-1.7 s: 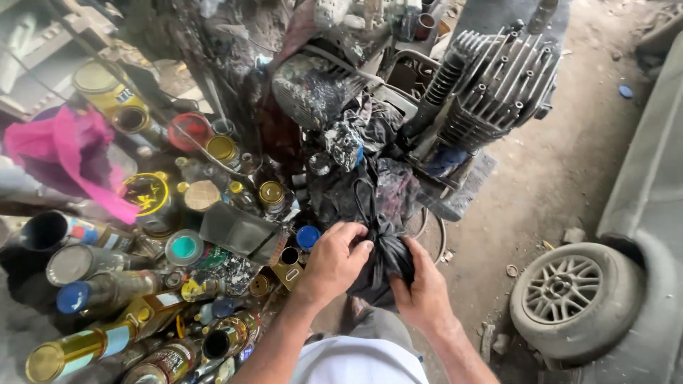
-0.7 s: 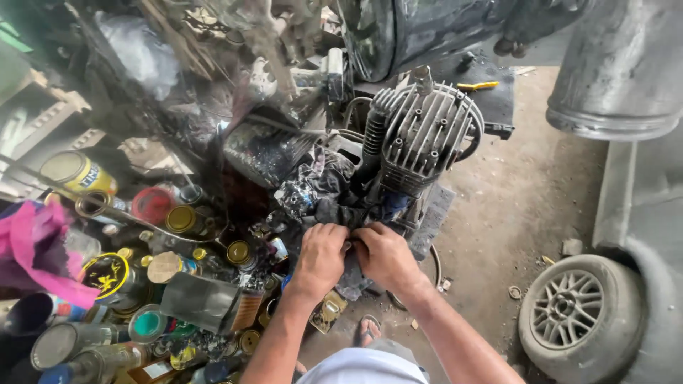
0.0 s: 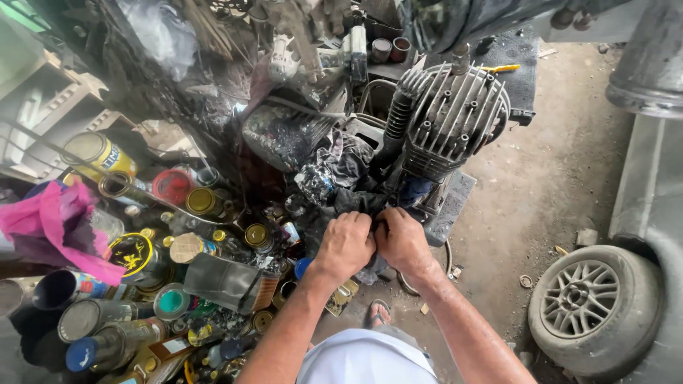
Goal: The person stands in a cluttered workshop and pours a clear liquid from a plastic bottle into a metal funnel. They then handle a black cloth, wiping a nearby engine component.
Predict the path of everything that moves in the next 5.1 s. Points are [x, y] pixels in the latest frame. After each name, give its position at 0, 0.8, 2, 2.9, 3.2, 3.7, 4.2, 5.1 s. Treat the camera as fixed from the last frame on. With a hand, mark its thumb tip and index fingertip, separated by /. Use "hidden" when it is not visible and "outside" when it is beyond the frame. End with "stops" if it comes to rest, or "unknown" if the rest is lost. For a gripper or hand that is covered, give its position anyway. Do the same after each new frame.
black plastic bag: [365, 219] [367, 223] [361, 213] [377, 223] [379, 225] [385, 233] [399, 252] [396, 253]
left hand: [368, 233]/[364, 229] [358, 236]/[360, 231] [358, 238]/[352, 236] [372, 226]/[374, 204] [368, 208]/[362, 204] [353, 211]/[351, 206] [391, 267]/[374, 256] [370, 274]/[359, 272]
right hand: [382, 226]/[381, 218] [397, 226]/[393, 224] [399, 209]/[393, 203] [377, 229]/[374, 219] [387, 229]/[390, 201] [421, 242]/[415, 219] [430, 243]/[417, 221] [419, 215]/[419, 211]

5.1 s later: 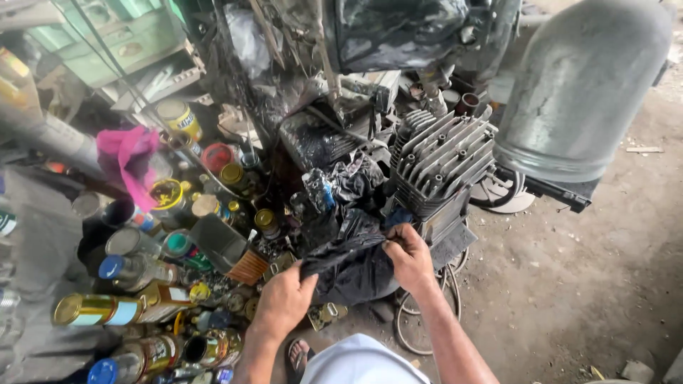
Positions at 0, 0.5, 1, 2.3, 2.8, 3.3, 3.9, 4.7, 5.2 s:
black plastic bag: [350, 265] [333, 223] [335, 208] [334, 191] [339, 183] [328, 173] [342, 193] [363, 202] [353, 200]
left hand: [314, 269]/[310, 267] [313, 264]/[307, 289] [321, 245]/[325, 235] [305, 243]/[310, 234] [338, 232]/[334, 217] [340, 206]/[338, 206] [331, 225]/[319, 164] [331, 219]/[332, 212] [324, 221]/[324, 228]
right hand: [387, 242]/[389, 239] [351, 175]/[349, 169] [352, 198]/[369, 174] [388, 157]/[383, 158] [371, 170]/[380, 149] [352, 177]/[358, 154] [363, 211]/[365, 193] [390, 209]/[410, 185] [351, 221]/[352, 219]

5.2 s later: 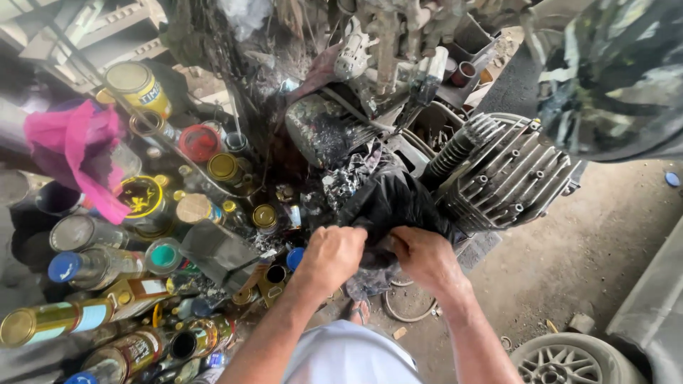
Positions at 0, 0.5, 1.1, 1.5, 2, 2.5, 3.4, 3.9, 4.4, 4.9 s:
black plastic bag: [393, 215] [392, 213] [378, 212] [382, 216] [379, 218] [377, 218] [392, 217] [387, 224] [379, 231] [382, 230]
small bottle with gray cap: hidden hidden hidden hidden hidden hidden [375, 231] [370, 212] [364, 206] [384, 179]
left hand: [360, 241]/[359, 247] [362, 268]/[362, 197] [364, 261]/[354, 198] [372, 279]/[354, 263] [353, 271]/[342, 265] [358, 269]/[348, 257] [377, 244]/[374, 217] [362, 221]/[371, 192] [370, 209]/[349, 176] [407, 190]/[350, 171]
right hand: [393, 241]/[392, 238] [388, 253]/[395, 246] [394, 250]/[392, 242] [382, 256]/[380, 216] [382, 260]/[379, 232] [372, 249]/[369, 236] [397, 233]/[391, 226] [394, 240]/[393, 222] [392, 239]/[393, 216] [386, 245]/[390, 223]

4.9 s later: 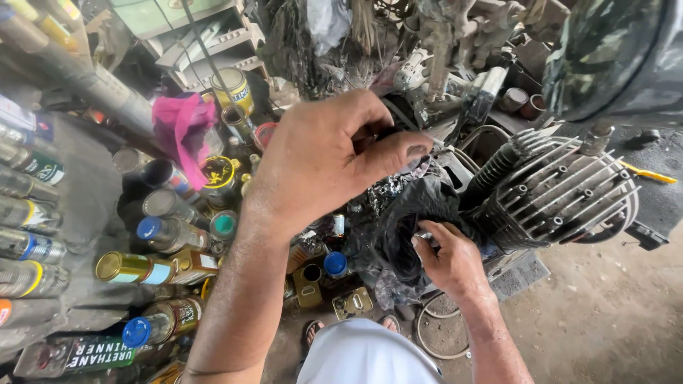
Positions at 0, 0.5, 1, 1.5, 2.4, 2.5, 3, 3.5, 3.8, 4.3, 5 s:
black plastic bag: [414, 226] [424, 226] [415, 217] [408, 213] [413, 223] [414, 224] [415, 220] [411, 217] [414, 217] stops
left hand: [422, 150]/[380, 136] [411, 240]/[410, 235] [390, 243]/[389, 246] [378, 252]/[379, 243] [372, 278]/[374, 275] [371, 277]/[374, 276] [367, 273]/[369, 273] [360, 278]/[362, 260] [378, 272]/[370, 262] [408, 251]/[396, 250] [387, 249]/[387, 250]
right hand: [416, 240]/[423, 221] [450, 232]/[447, 212] [419, 228]/[415, 222] [414, 238]/[409, 231] [401, 251]/[398, 227] [405, 247]/[405, 230] [419, 230]/[425, 218] [409, 237]/[404, 225] [403, 233]/[413, 232] [405, 246]/[415, 226] [405, 234]/[409, 225]

